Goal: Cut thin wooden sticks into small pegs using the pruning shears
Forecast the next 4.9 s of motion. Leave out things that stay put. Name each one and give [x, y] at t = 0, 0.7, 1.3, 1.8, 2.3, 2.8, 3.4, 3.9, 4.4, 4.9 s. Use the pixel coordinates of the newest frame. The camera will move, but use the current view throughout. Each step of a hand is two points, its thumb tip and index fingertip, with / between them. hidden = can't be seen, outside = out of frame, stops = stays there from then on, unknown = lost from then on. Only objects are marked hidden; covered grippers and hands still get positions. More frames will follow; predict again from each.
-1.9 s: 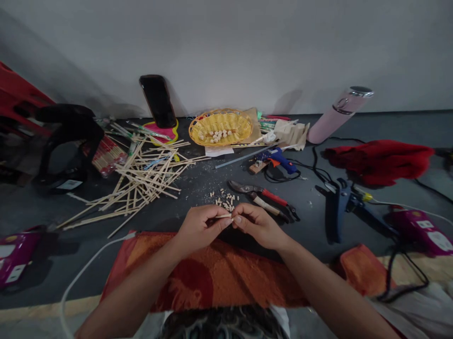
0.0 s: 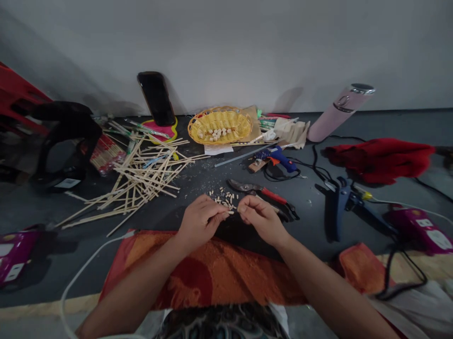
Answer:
short thin wooden stick: [229, 212] [230, 215] [215, 197] [226, 211] [226, 211] [226, 213] [225, 211] [228, 209] stops
left hand: [226, 213]/[229, 212] [226, 214]/[229, 214] [212, 199]/[217, 196] [227, 212]/[230, 212] [225, 212]/[227, 214] [228, 213]/[225, 219] [228, 213]/[223, 221] [227, 210]/[231, 213] [229, 213]/[233, 216] [229, 214]/[231, 222]
right hand: [240, 205]/[242, 215] [234, 214]/[237, 220] [236, 212]/[229, 213] [233, 214]/[228, 212] [234, 217]/[231, 214] [233, 217]/[232, 220] [234, 217]/[228, 215] [235, 213]/[233, 212] [235, 213]/[233, 213] [233, 215]/[234, 216]

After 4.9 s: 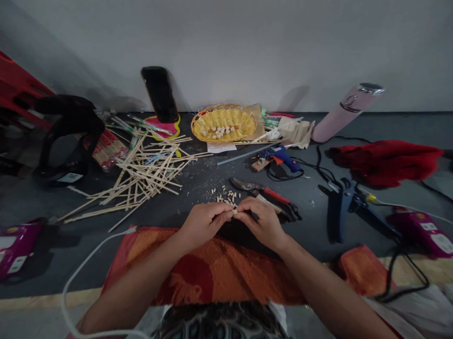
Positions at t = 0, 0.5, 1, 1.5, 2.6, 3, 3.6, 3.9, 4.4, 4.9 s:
left hand: [232, 213]/[234, 220] [231, 212]/[232, 215] [229, 213]/[231, 214] [229, 213]/[230, 214] [229, 214]/[220, 215] stops

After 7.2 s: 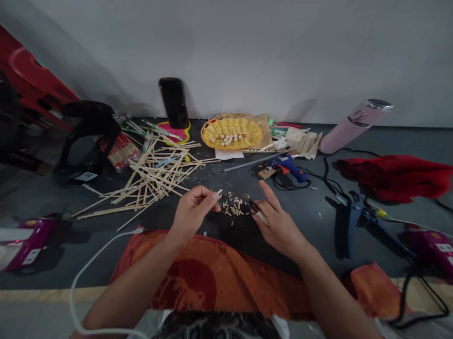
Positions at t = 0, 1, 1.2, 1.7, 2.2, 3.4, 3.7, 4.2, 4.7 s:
red-handled pruning shears: [257, 210] [245, 207] [244, 206] [245, 206] [243, 207] [247, 208] [249, 212] [248, 209] [252, 208]
short thin wooden stick: [219, 193] [216, 192] [215, 191] [218, 196] [219, 200] [222, 205] [222, 209] [222, 203] [225, 207]
left hand: [217, 194]/[215, 202] [215, 194]/[213, 201] [214, 192]/[212, 201] [218, 196]/[216, 204] [220, 200]/[218, 206] [227, 205]/[226, 212] [228, 211]/[224, 218] [226, 204]/[225, 211] [226, 207]/[221, 215]
right hand: [257, 215]/[252, 212] [253, 218]/[249, 214] [251, 218]/[247, 213] [250, 219]/[246, 214] [250, 219]/[246, 213] [257, 218]/[246, 197] [259, 222]/[245, 198] [257, 218]/[246, 198] [260, 217]/[249, 194]

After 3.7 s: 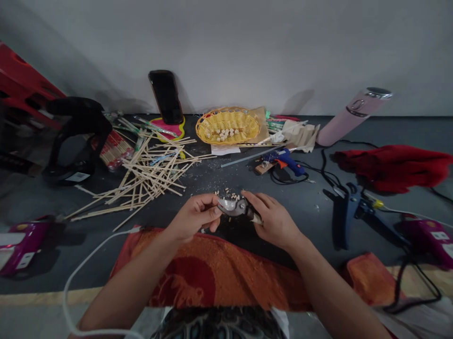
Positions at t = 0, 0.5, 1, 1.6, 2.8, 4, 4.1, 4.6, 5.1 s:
red-handled pruning shears: [245, 208] [244, 205] [248, 203] [248, 201] [247, 204] [247, 208] [248, 209] [256, 199] [258, 195]
short thin wooden stick: [218, 206] [218, 199] [221, 203] [221, 199] [220, 203] [220, 211] [220, 211] [199, 198] [225, 208]
left hand: [224, 208]/[221, 215] [222, 200]/[221, 208] [222, 204]/[217, 212] [221, 202]/[220, 213] [221, 203]/[215, 211] [221, 209]/[216, 222] [221, 209]/[215, 221] [202, 200]/[198, 215] [226, 208]/[225, 219]
right hand: [257, 217]/[242, 194] [255, 213]/[243, 194] [258, 213]/[246, 189] [257, 210]/[247, 189] [256, 213]/[246, 192] [258, 215]/[243, 195] [258, 215]/[244, 196] [263, 207]/[253, 186] [257, 203]/[261, 186]

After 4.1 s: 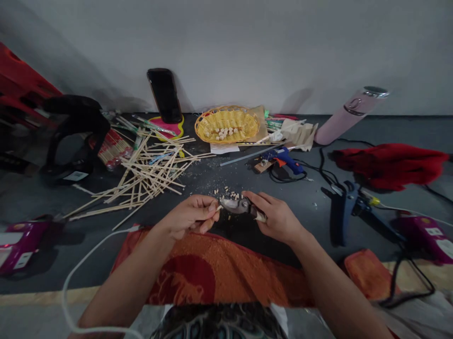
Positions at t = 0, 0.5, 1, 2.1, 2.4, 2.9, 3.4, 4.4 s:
red-handled pruning shears: [246, 206] [255, 197] [257, 192] stops
short thin wooden stick: [219, 209] [198, 196] [224, 206] [231, 211] [229, 210] [234, 212] stops
left hand: [220, 207]/[214, 219] [201, 198]/[198, 213] [225, 206]/[224, 216] [227, 209]/[224, 216] [226, 207]/[226, 212] [231, 211]/[233, 213] [234, 213]/[234, 217] [234, 213]/[233, 217]
right hand: [257, 212]/[243, 194] [262, 204]/[252, 184] [256, 201]/[260, 184] [248, 211]/[244, 224] [246, 210]/[242, 220] [239, 217]/[239, 225] [237, 218]/[235, 221] [243, 212]/[239, 213]

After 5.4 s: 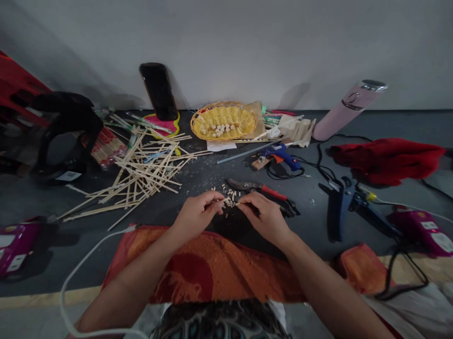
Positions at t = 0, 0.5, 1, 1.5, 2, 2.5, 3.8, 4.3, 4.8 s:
short thin wooden stick: [224, 200] [221, 196] [221, 199] [225, 201] [229, 206] stops
left hand: [222, 202]/[226, 201] [219, 199]/[222, 200] [219, 201]/[222, 201] [223, 203]/[226, 203] [228, 207]/[230, 213] [230, 210]/[231, 218] [231, 210]/[231, 219] [230, 211]/[230, 219] [230, 212]/[224, 211]
right hand: [242, 206]/[238, 205] [245, 203]/[238, 201] [239, 205]/[233, 200] [237, 204]/[234, 205] [237, 211]/[234, 209] [238, 211]/[233, 210] [237, 213]/[234, 212] [237, 214]/[234, 212] [239, 208]/[238, 212]

